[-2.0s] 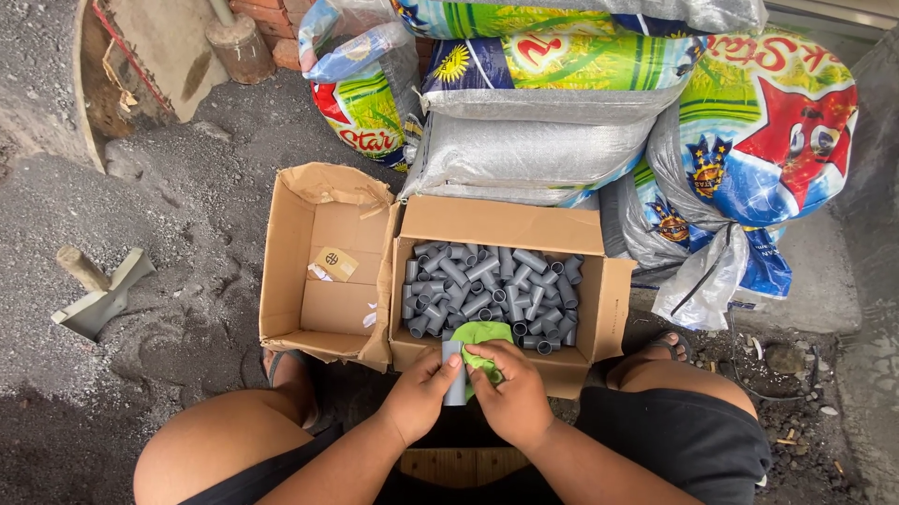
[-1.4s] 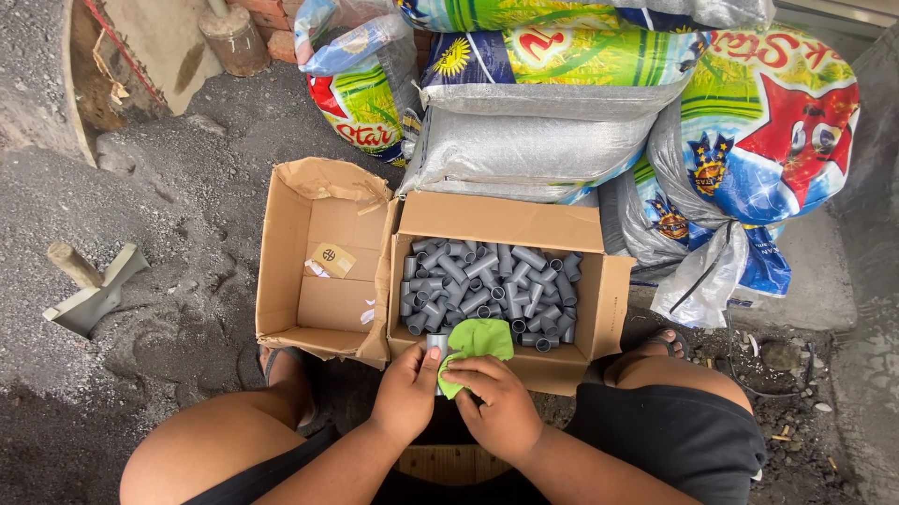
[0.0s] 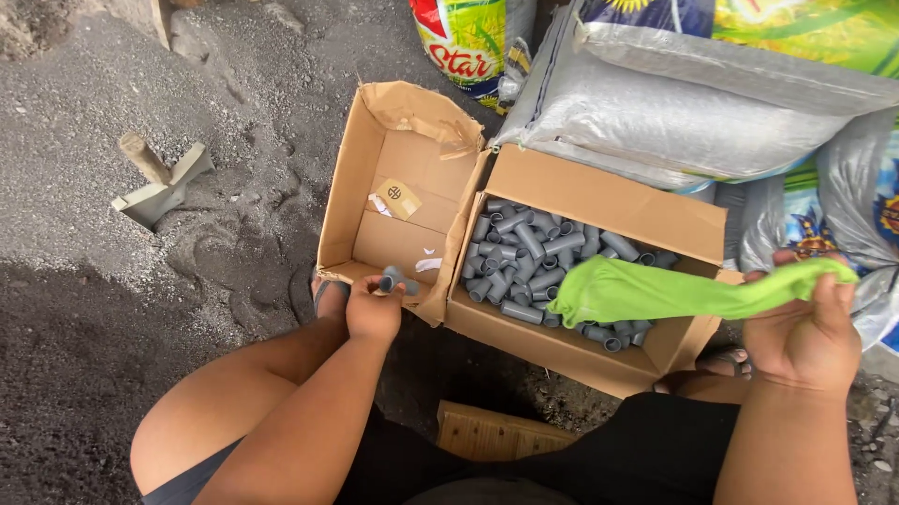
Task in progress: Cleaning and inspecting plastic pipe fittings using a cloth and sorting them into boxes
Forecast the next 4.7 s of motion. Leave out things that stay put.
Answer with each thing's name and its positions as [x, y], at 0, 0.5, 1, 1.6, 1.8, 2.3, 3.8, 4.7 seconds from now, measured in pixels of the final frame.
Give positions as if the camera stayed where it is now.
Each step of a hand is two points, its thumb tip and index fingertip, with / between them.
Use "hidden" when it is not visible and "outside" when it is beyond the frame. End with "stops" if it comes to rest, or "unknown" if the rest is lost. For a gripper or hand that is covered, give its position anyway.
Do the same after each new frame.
green cloth: [667, 293] [615, 292] [613, 296] [610, 296] [613, 293] [611, 272] [655, 301] [640, 304]
gray plastic tee pipe fitting: [398, 282] [362, 255] [365, 256] stops
left hand: [401, 286]/[385, 283] [378, 263]/[364, 254] [373, 266]/[365, 262] [402, 291]/[390, 273] [408, 281]/[389, 261] [456, 192]/[455, 199] [643, 327]/[647, 299] [602, 259]/[601, 249]
right hand: [824, 278]/[832, 263] [650, 273]/[651, 263] [649, 290]/[650, 280] [641, 300]/[639, 292] [635, 298]/[637, 282] [664, 271]/[647, 269] [651, 317]/[652, 318] [690, 293]/[687, 284]

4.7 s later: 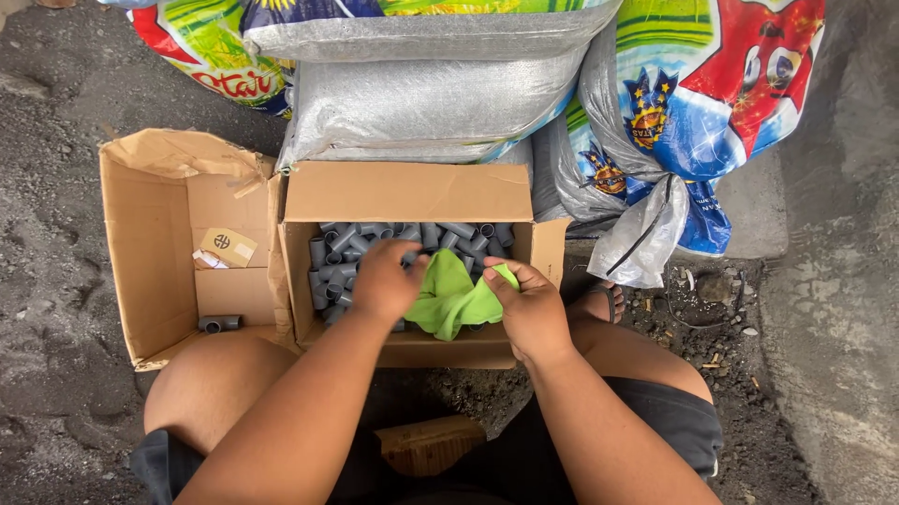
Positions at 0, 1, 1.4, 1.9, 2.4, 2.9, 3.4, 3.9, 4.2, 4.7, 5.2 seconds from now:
green cloth: [455, 296] [451, 303] [455, 314] [429, 331] [419, 331] [427, 326] stops
gray plastic tee pipe fitting: hidden [413, 251] [437, 306] [385, 368] [382, 365] [391, 358] [387, 355] [377, 363] [379, 356] [383, 363] [389, 351]
left hand: [421, 258]/[419, 247] [409, 264]/[400, 249] [429, 304]/[428, 290] [394, 380]/[387, 351] [388, 380]/[382, 342] [402, 375]/[393, 335] [394, 370]/[385, 332] [390, 376]/[384, 341] [390, 373]/[384, 337] [381, 380]/[387, 336] [383, 370]/[389, 330]
right hand: [494, 271]/[493, 261] [478, 309]/[469, 281] [464, 308]/[462, 294] [416, 354]/[429, 343] [403, 367]/[396, 342] [430, 347]/[422, 323] [414, 347]/[411, 330] [400, 370]/[395, 341] [408, 349]/[406, 330] [384, 377]/[380, 347] [381, 378]/[371, 360]

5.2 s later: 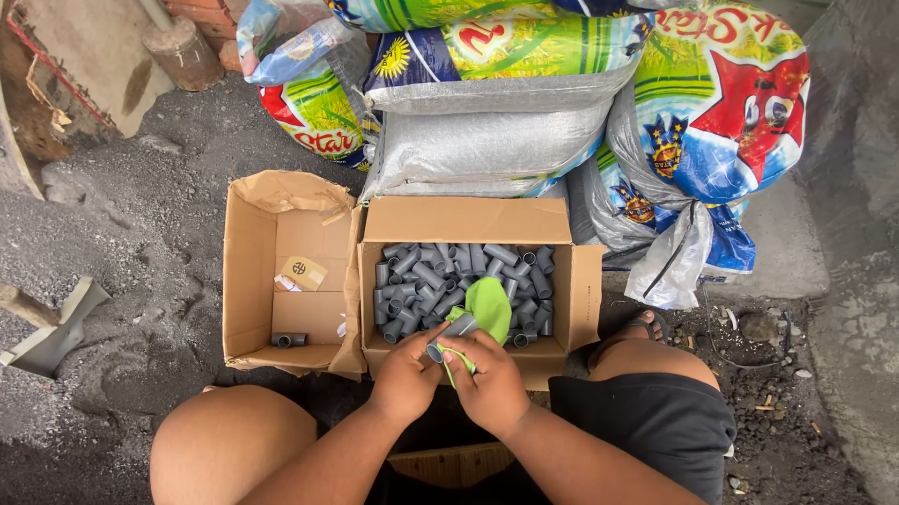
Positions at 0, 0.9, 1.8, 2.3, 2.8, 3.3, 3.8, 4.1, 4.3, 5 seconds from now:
gray plastic tee pipe fitting: [451, 337] [440, 343] [444, 348] [441, 345] [446, 341] [446, 338] [437, 346] [445, 343] [438, 350] [434, 350]
left hand: [443, 358]/[449, 324] [436, 363]/[429, 340] [448, 363]/[446, 341] [450, 357]/[441, 332] [437, 368]/[441, 337] [433, 367]/[439, 333] [437, 365]/[433, 337] stops
right hand: [447, 354]/[438, 338] [439, 355]/[448, 319] [451, 348]/[450, 321] [462, 337]/[466, 321] [444, 358]/[441, 332] [439, 359]/[431, 335] [447, 350]/[442, 326] [438, 360]/[430, 339] [460, 338]/[454, 321] [450, 343]/[446, 319]

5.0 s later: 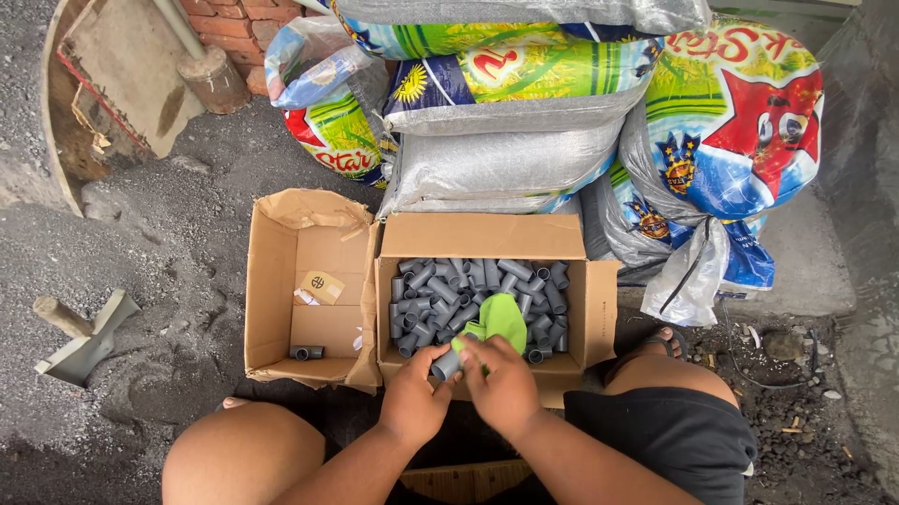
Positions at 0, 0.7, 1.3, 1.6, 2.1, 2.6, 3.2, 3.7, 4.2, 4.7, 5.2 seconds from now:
right hand: [465, 356]/[462, 333] [469, 364]/[461, 342] [459, 380]/[451, 359] [466, 368]/[461, 346] [470, 360]/[465, 345] [467, 360]/[466, 346] [463, 365]/[458, 351] [477, 352]/[475, 342] [457, 373]/[449, 356] [454, 377]/[448, 365] [460, 361]/[455, 347]

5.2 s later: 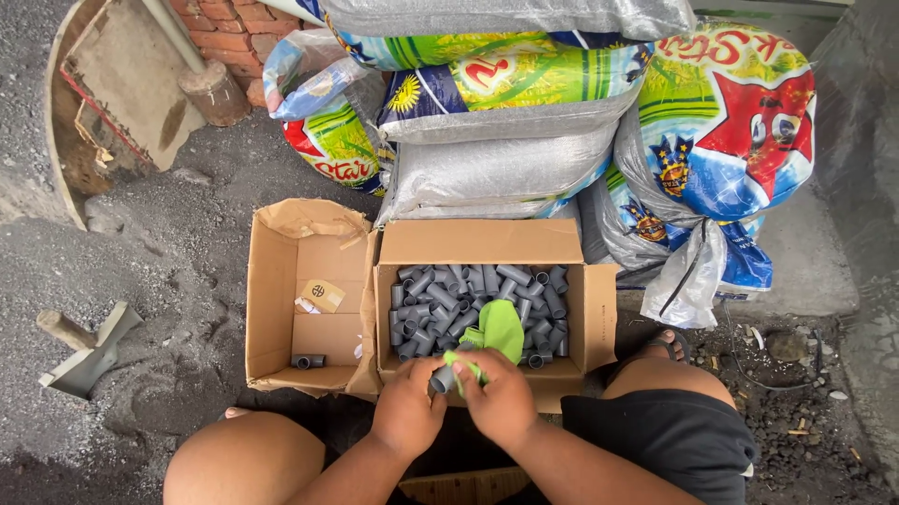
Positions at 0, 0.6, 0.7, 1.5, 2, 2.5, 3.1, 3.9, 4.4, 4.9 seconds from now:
green cloth: [496, 331] [493, 334] [491, 330] [468, 349] [476, 347] [467, 338] [467, 347] [465, 343] stops
gray plastic tee pipe fitting: [447, 376] [442, 364] [434, 372] [431, 385] [461, 366] [472, 353] [459, 361] [451, 363] [452, 356] [452, 365]
left hand: [437, 394]/[442, 362] [430, 385]/[434, 360] [425, 394]/[429, 357] [419, 409]/[421, 380] [452, 385]/[451, 353] [460, 382]/[459, 356] [453, 384]/[453, 347] [447, 389]/[444, 354] stops
right hand: [457, 367]/[452, 353] [438, 376]/[433, 364] [450, 356]/[444, 343] [434, 388]/[429, 378] [476, 370]/[465, 353] [468, 377]/[462, 349] [476, 352]/[470, 332] [463, 363]/[455, 340] [449, 371]/[439, 351] [466, 359]/[453, 341]

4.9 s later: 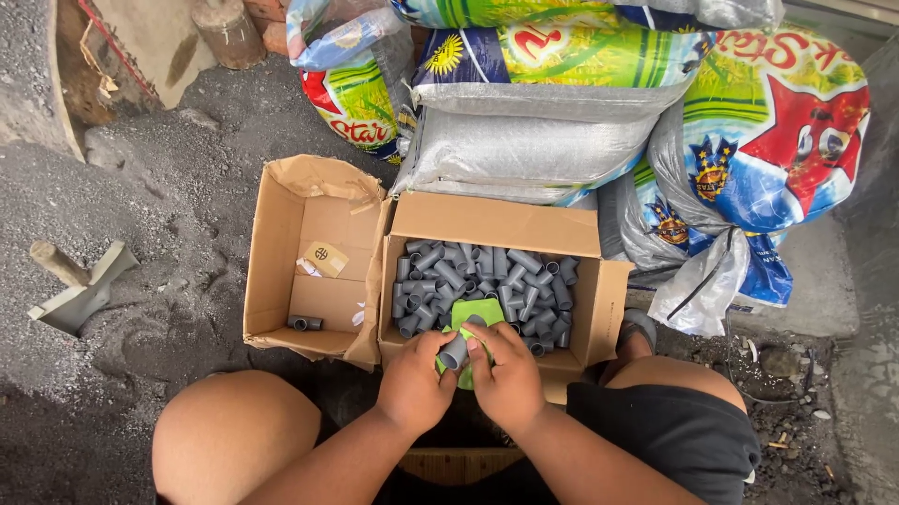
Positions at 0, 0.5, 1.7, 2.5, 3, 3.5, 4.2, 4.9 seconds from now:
right hand: [475, 343]/[463, 323] [460, 361]/[448, 345] [470, 347]/[463, 326] [465, 349]/[457, 330] [477, 338]/[472, 319] [479, 338]/[472, 316] [467, 349]/[459, 329] [464, 351]/[457, 336]

